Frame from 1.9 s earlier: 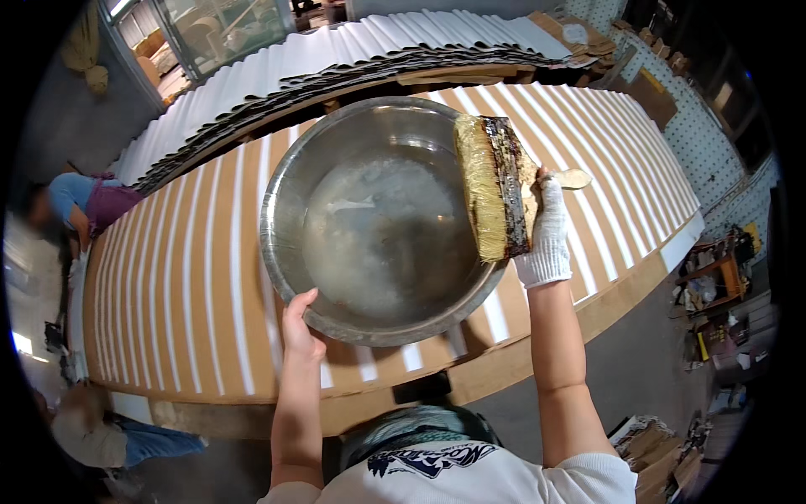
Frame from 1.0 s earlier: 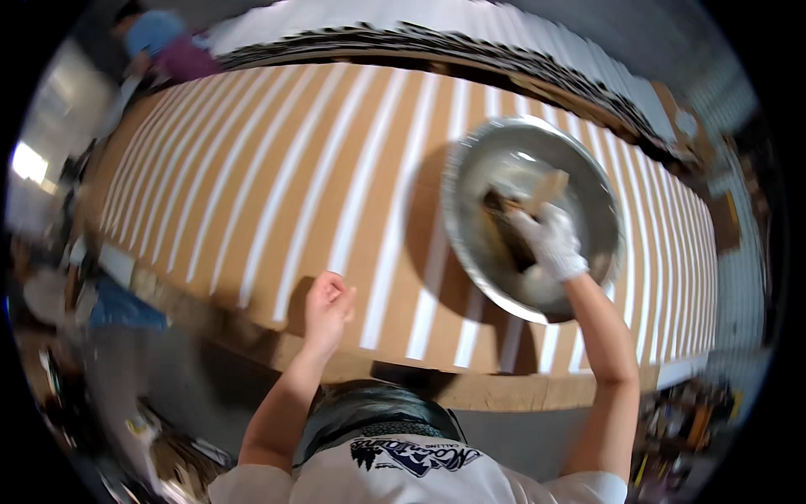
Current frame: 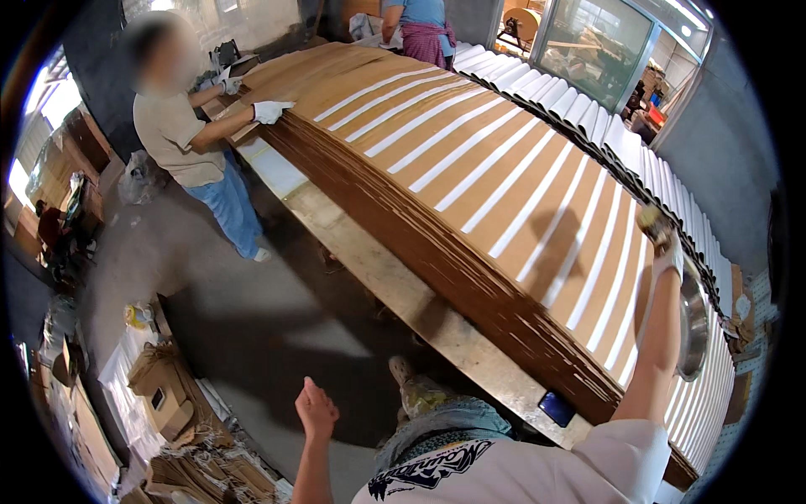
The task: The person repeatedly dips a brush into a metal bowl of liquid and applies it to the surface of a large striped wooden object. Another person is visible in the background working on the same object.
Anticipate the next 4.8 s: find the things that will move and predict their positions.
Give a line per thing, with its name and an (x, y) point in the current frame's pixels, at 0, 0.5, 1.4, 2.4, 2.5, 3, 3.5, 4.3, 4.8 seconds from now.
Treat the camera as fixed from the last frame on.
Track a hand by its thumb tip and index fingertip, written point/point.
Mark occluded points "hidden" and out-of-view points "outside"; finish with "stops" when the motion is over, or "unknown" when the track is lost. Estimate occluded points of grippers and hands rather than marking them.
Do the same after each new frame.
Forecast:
wide wooden-handled brush: (656, 228) (478, 137) (434, 114) (420, 118) (397, 142) (377, 144) (396, 166) (460, 126) (509, 95)
left hand: (304, 377)/(318, 399) (281, 265)/(278, 269) (344, 177)/(360, 165) (342, 178)/(357, 173) (345, 175)/(361, 167) (338, 180)/(356, 162) (336, 177)/(353, 158) (352, 188)/(371, 182) (335, 218)/(349, 204)
right hand: (674, 228)/(668, 230) (491, 123)/(492, 127) (433, 120)/(446, 114) (433, 120)/(426, 109) (411, 143)/(404, 133) (390, 147)/(384, 135) (411, 167)/(407, 156) (462, 132)/(475, 131) (512, 101)/(519, 97)

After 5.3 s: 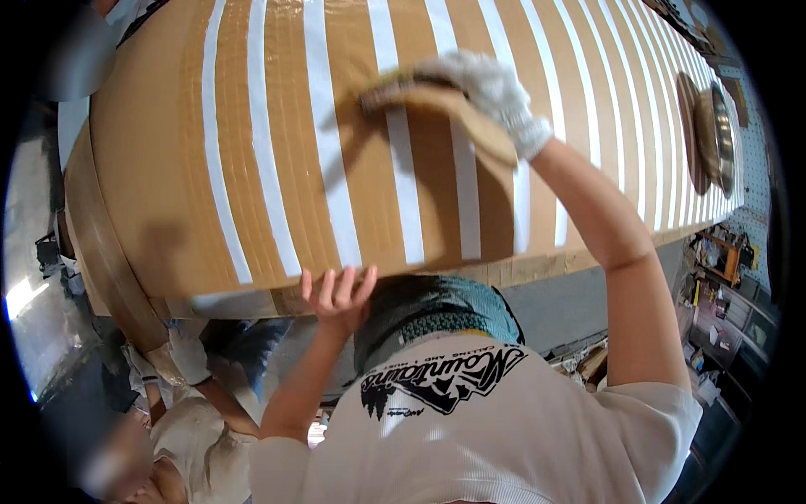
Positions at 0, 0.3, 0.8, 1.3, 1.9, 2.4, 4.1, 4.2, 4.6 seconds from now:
wide wooden-handled brush: (422, 97) (465, 256) (483, 217) (454, 81) outside outside outside outside outside
left hand: (363, 284)/(374, 271) (356, 283)/(370, 259) (354, 280)/(373, 259) (360, 280)/(372, 265) (373, 293)/(380, 282) (378, 282)/(381, 271) (395, 285)/(391, 276) (394, 283)/(391, 275) (386, 272)/(385, 270)
right hand: (442, 85)/(422, 70) (476, 249)/(464, 240) (495, 221)/(483, 209) (473, 98)/(492, 75) outside outside outside outside outside

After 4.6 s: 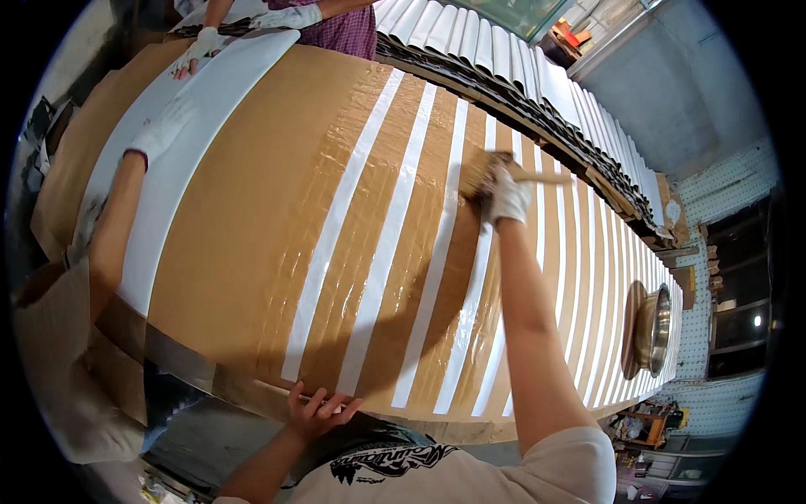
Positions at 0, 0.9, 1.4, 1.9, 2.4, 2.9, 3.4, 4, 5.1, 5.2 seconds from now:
wide wooden-handled brush: (491, 178) (515, 245) (420, 261) (323, 283) (447, 351) (445, 351) (482, 354) (563, 363) (651, 334) (646, 332)
left hand: (348, 404)/(355, 402) (351, 396)/(368, 393) (339, 406)/(369, 404) (242, 374)/(236, 344) (234, 366)/(233, 339) (228, 362)/(226, 333) (366, 403)/(381, 382) (366, 403)/(369, 373) (488, 439)/(477, 430) (484, 449)/(472, 441)
right hand: (491, 161)/(499, 169) (509, 230)/(515, 226) (421, 259)/(443, 245) (317, 283)/(361, 255) (438, 343)/(457, 333) (437, 355)/(463, 338) (485, 360)/(506, 343) (568, 364)/(568, 361) (657, 333)/(653, 334) (652, 330)/(649, 329)

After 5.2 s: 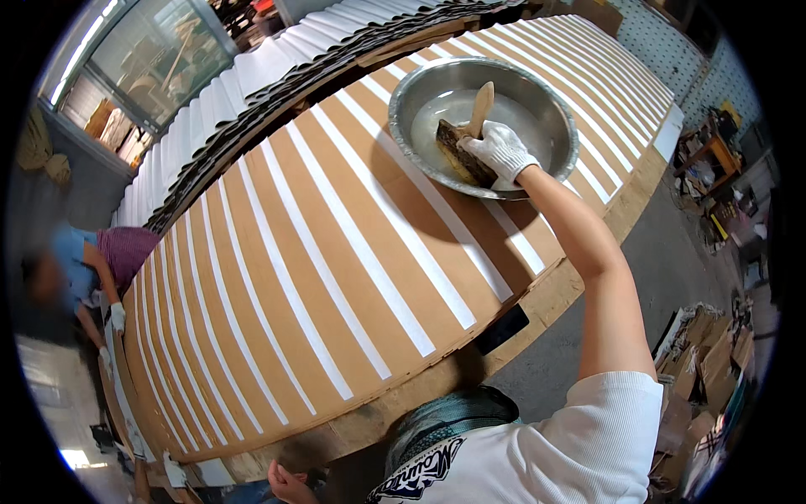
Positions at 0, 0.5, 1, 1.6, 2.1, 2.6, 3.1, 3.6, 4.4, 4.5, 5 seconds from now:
wide wooden-handled brush: (465, 146) (500, 122) (263, 265) (194, 321) (165, 228) (220, 414) (236, 436) (246, 412) (209, 302) (196, 273) (171, 199)
left hand: (280, 466)/(277, 460) (296, 486)/(279, 484) (261, 460)/(247, 448) (269, 458)/(260, 444) (281, 468)/(271, 457) (263, 452)/(255, 442) (248, 457)/(229, 441) (246, 457)/(231, 442) (276, 450)/(273, 441) (283, 453)/(279, 446) unknown
right hand: (461, 137)/(475, 133) (506, 102)/(497, 107) (258, 255)/(265, 248) (200, 323)/(191, 308) (173, 231)/(171, 220) (222, 402)/(209, 397) (238, 422)/(220, 418) (259, 401)/(236, 397) (217, 306)/(214, 288) (205, 274)/(203, 258) (178, 203)/(176, 191)

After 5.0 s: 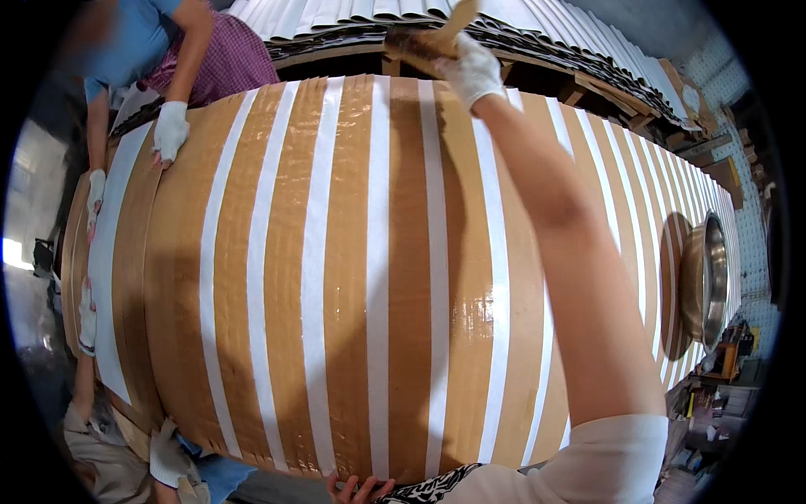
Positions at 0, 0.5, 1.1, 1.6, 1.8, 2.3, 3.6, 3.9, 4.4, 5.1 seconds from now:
wide wooden-handled brush: (426, 45) (399, 47) (325, 77) (457, 103) (445, 79) (472, 415) (426, 472) (430, 445) (394, 200) (547, 142)
right hand: (435, 62)/(444, 44) (408, 62)/(413, 40) (343, 79)/(351, 54) (467, 107)/(462, 87) (463, 92)/(452, 76) (490, 398)/(469, 386) (447, 472)/(440, 458) (453, 457)/(439, 446) (386, 191)/(393, 197) (547, 113)/(560, 129)

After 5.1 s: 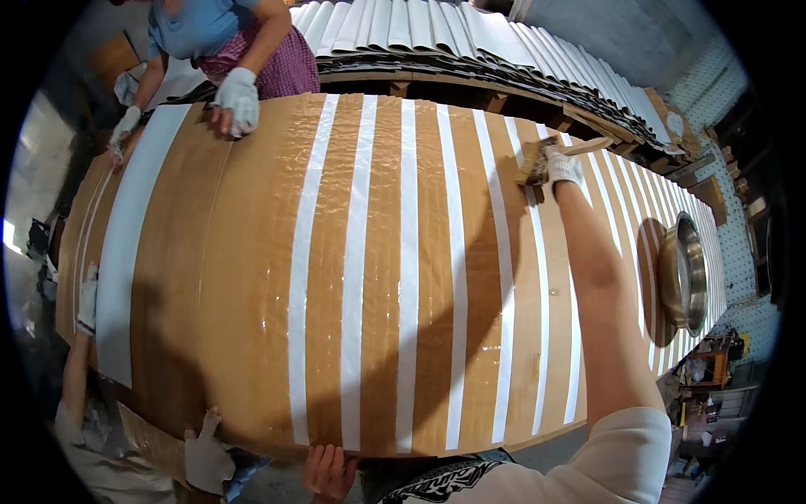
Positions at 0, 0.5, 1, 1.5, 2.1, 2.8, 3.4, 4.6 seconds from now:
wide wooden-handled brush: (542, 161) (385, 167) (423, 196) (540, 277) (471, 332) (437, 388) (622, 358) (683, 289)
left hand: (354, 456)/(342, 448) (354, 451)/(339, 443) (354, 445)/(342, 439) (367, 451)/(359, 440) (342, 458)/(336, 442) (316, 451)/(312, 435) (428, 450)/(425, 451) (572, 431)/(567, 441)
right hand: (542, 137)/(553, 151) (388, 158)/(400, 158) (424, 191)/(429, 190) (541, 264)/(549, 251) (478, 330)/(491, 306) (435, 395)/(449, 369) (625, 360)/(626, 340) (693, 284)/(688, 277)

